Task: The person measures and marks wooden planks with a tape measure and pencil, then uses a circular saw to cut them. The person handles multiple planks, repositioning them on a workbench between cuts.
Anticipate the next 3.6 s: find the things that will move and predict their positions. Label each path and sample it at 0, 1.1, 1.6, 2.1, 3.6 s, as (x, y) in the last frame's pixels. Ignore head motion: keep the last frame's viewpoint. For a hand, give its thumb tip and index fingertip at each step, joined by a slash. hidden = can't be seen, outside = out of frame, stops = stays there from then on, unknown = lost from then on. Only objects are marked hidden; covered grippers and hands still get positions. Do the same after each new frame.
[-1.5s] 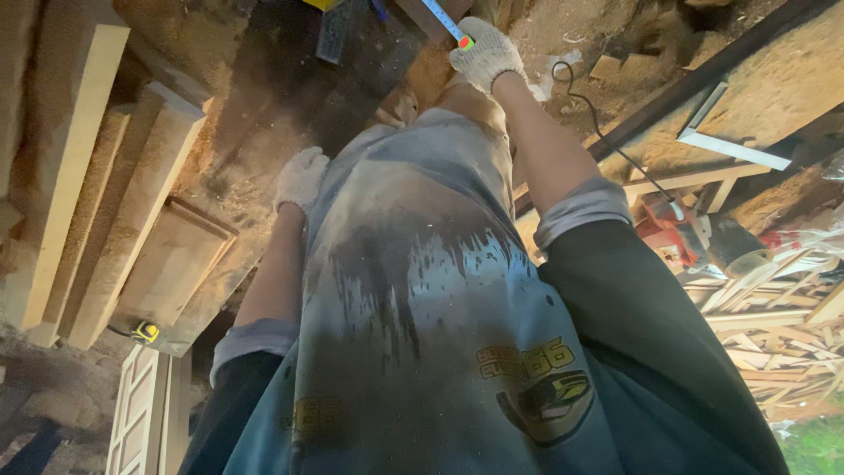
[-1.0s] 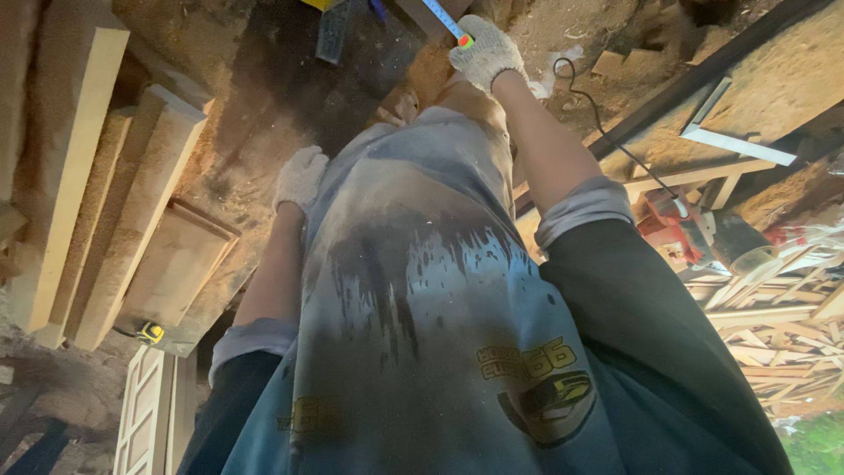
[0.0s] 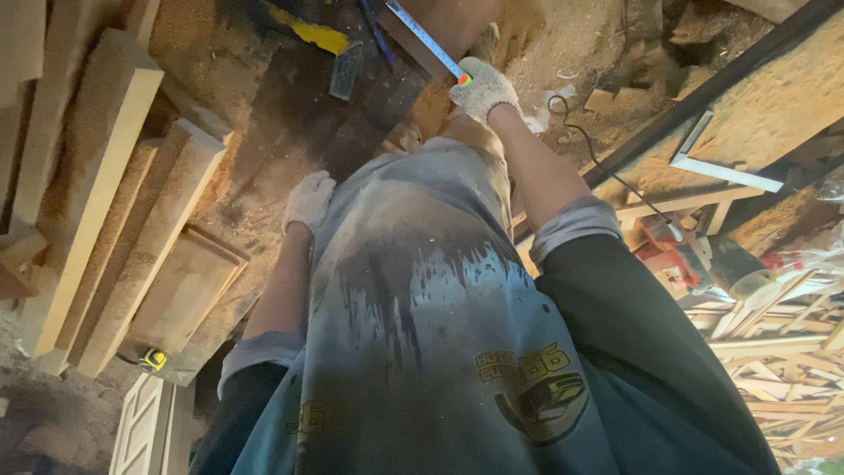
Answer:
green tape measure: (464, 80) (465, 86) (380, 144) (386, 153) hidden
reddish-brown flat board: (442, 24) (442, 24) (442, 24) (442, 24) (400, 110)
left hand: (331, 182)/(326, 175) (329, 178)/(326, 169) (360, 131)/(365, 118) (371, 140)/(376, 128) (351, 246)/(343, 237)
right hand: (455, 92)/(462, 77) (454, 94)/(459, 81) (373, 162)/(365, 140) (381, 178)/(370, 120) (470, 61)/(504, 20)

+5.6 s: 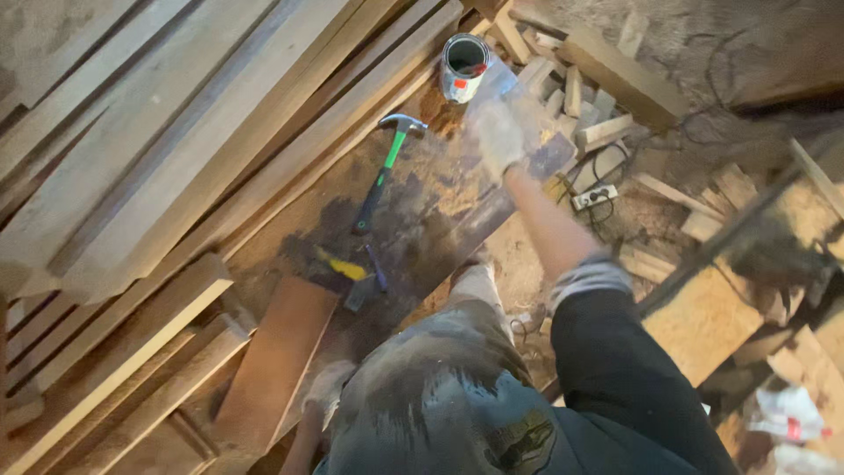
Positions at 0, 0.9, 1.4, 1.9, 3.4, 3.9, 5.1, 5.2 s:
green tape measure: hidden hidden (366, 334) (340, 351) hidden (350, 347) (400, 298) (414, 276)
blue pen: (376, 268) (376, 268) (376, 268) (376, 268) hidden (352, 281) (324, 360) (338, 342)
pale wooden block: hidden outside (525, 162) (354, 253) stops
left hand: (347, 364)/(349, 356) (372, 343)/(364, 338) (359, 333)/(355, 322) (348, 335)/(342, 322) (376, 395)/(367, 385) (335, 350)/(331, 341) (369, 308)/(365, 305) (357, 306)/(355, 304)
right hand: (481, 126)/(477, 111) outside (519, 187)/(502, 177) (448, 232)/(441, 241) (341, 264)/(342, 261) (368, 249)/(371, 231) (396, 321)/(378, 294) (411, 301)/(402, 271)

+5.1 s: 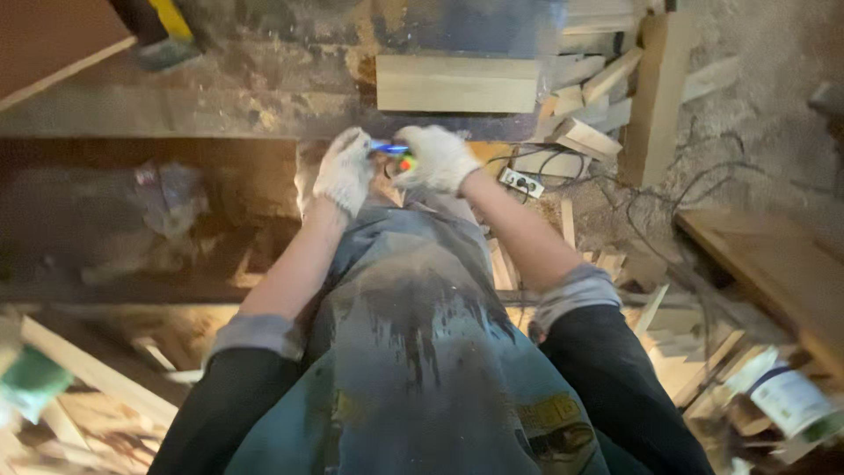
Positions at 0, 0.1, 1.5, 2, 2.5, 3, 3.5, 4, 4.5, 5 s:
green tape measure: (405, 164) (435, 159) (487, 110) (540, 95) (535, 88) (539, 81) (541, 76) stops
blue pen: (388, 148) (420, 145) (468, 99) (515, 94) (518, 101) (521, 108) (503, 106) (493, 108) (493, 95) (493, 103)
left hand: (360, 139)/(355, 132) (343, 124)/(341, 120) (344, 98)/(343, 99) (350, 95)/(343, 97) (348, 90)/(343, 91) (348, 92)/(341, 91) (351, 81)/(344, 91) (355, 79)/(349, 85) (351, 79)/(346, 85) (352, 80)/(338, 90)
right hand: (392, 180)/(398, 138) (424, 178)/(438, 143) (475, 126)/(481, 88) (535, 94)/(545, 84) unknown

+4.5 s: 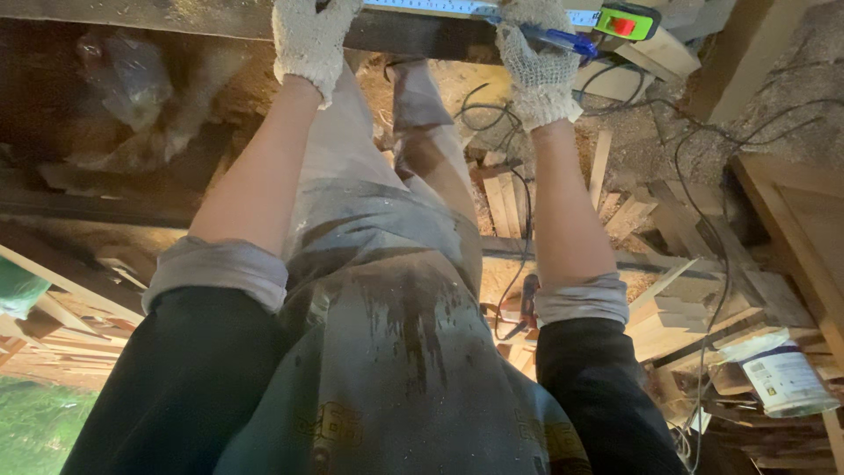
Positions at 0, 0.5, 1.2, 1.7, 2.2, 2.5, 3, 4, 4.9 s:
green tape measure: (626, 22) (627, 17) (631, 18) (638, 22) (645, 23) (646, 26) (646, 26) (584, 80) (421, 190)
blue pen: (547, 36) (546, 52) (536, 41) (544, 45) (550, 48) (553, 52) (557, 47) (586, 70) (423, 192)
left hand: outside outside (350, 7)/(334, 10) (348, 29)/(335, 21) (349, 31)/(334, 21) (350, 34)/(334, 21) (349, 32)/(331, 18) (355, 51)/(356, 48) (391, 153)/(400, 134)
right hand: (507, 31)/(514, 17) (510, 47)/(520, 28) (495, 32)/(507, 14) (502, 34)/(512, 20) (508, 34)/(520, 25) (513, 37)/(523, 32) (510, 31)/(516, 30) (584, 88)/(595, 74) (402, 218)/(427, 184)

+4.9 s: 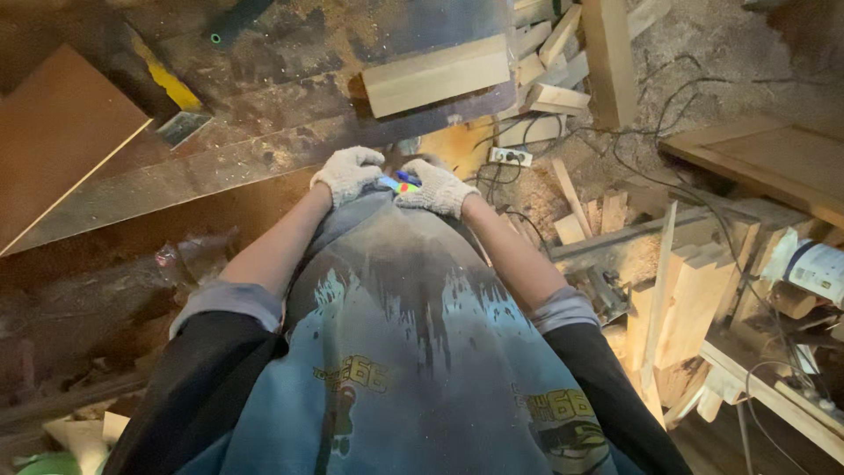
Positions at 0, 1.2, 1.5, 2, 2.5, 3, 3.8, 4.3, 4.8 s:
green tape measure: (407, 189) (493, 64) (495, 61) (495, 64) (496, 60) (485, 74) (371, 146) (310, 239) (307, 241)
blue pen: (407, 178) (483, 65) (481, 61) (483, 63) (482, 60) (472, 74) (374, 106) outside outside
left hand: (376, 173)/(379, 160) (329, 103)/(322, 106) (327, 103)/(323, 108) (331, 99)/(323, 99) (332, 97)/(322, 94) (332, 98)/(334, 95) (361, 118)/(375, 117) (286, 216)/(290, 211) (287, 213)/(289, 207)
right hand: (398, 202)/(409, 176) (498, 73)/(492, 54) (497, 67)/(491, 53) (502, 74)/(493, 53) (498, 79)/(490, 49) (486, 80)/(478, 64) (375, 115)/(376, 109) outside outside

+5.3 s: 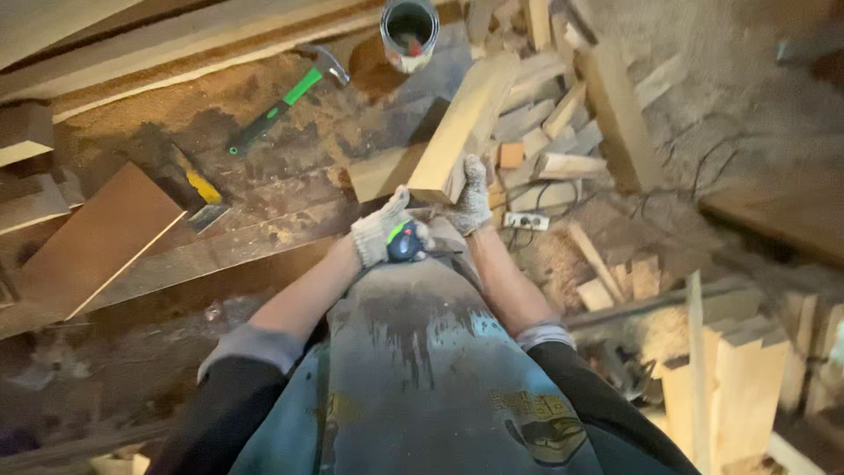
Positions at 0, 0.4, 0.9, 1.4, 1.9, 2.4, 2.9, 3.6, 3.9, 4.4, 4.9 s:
green tape measure: (404, 241) (398, 237) (381, 232) (365, 227) (367, 225) (377, 224) (384, 224) (394, 224) (396, 226) (376, 236) (417, 181)
blue pen: (497, 24) (480, 100) (460, 189) (428, 180) (412, 165) (368, 216) (371, 218) (379, 223) (379, 224) (355, 233) (397, 176)
pale wooden block with grey face: (464, 125) (453, 160) (465, 156) (427, 165) (428, 163) (397, 170) stops
left hand: (401, 186)/(426, 210) (402, 194)/(420, 208) (418, 235)/(407, 211) (385, 206)/(379, 207) (354, 209)/(360, 211) (367, 225)/(367, 215) (373, 222)/(374, 212) (367, 234)/(364, 222) (375, 230)/(376, 222) (373, 230)/(379, 226) (320, 198)/(323, 195)
right hand: (476, 157)/(445, 148) (458, 186)/(424, 182) (437, 184)/(432, 183) (443, 193)/(437, 164) (429, 186)/(416, 154) (366, 245)/(364, 210) (373, 246)/(366, 215) (389, 241)/(379, 227) (386, 242)/(378, 224) (359, 253)/(353, 231) (413, 187)/(411, 172)

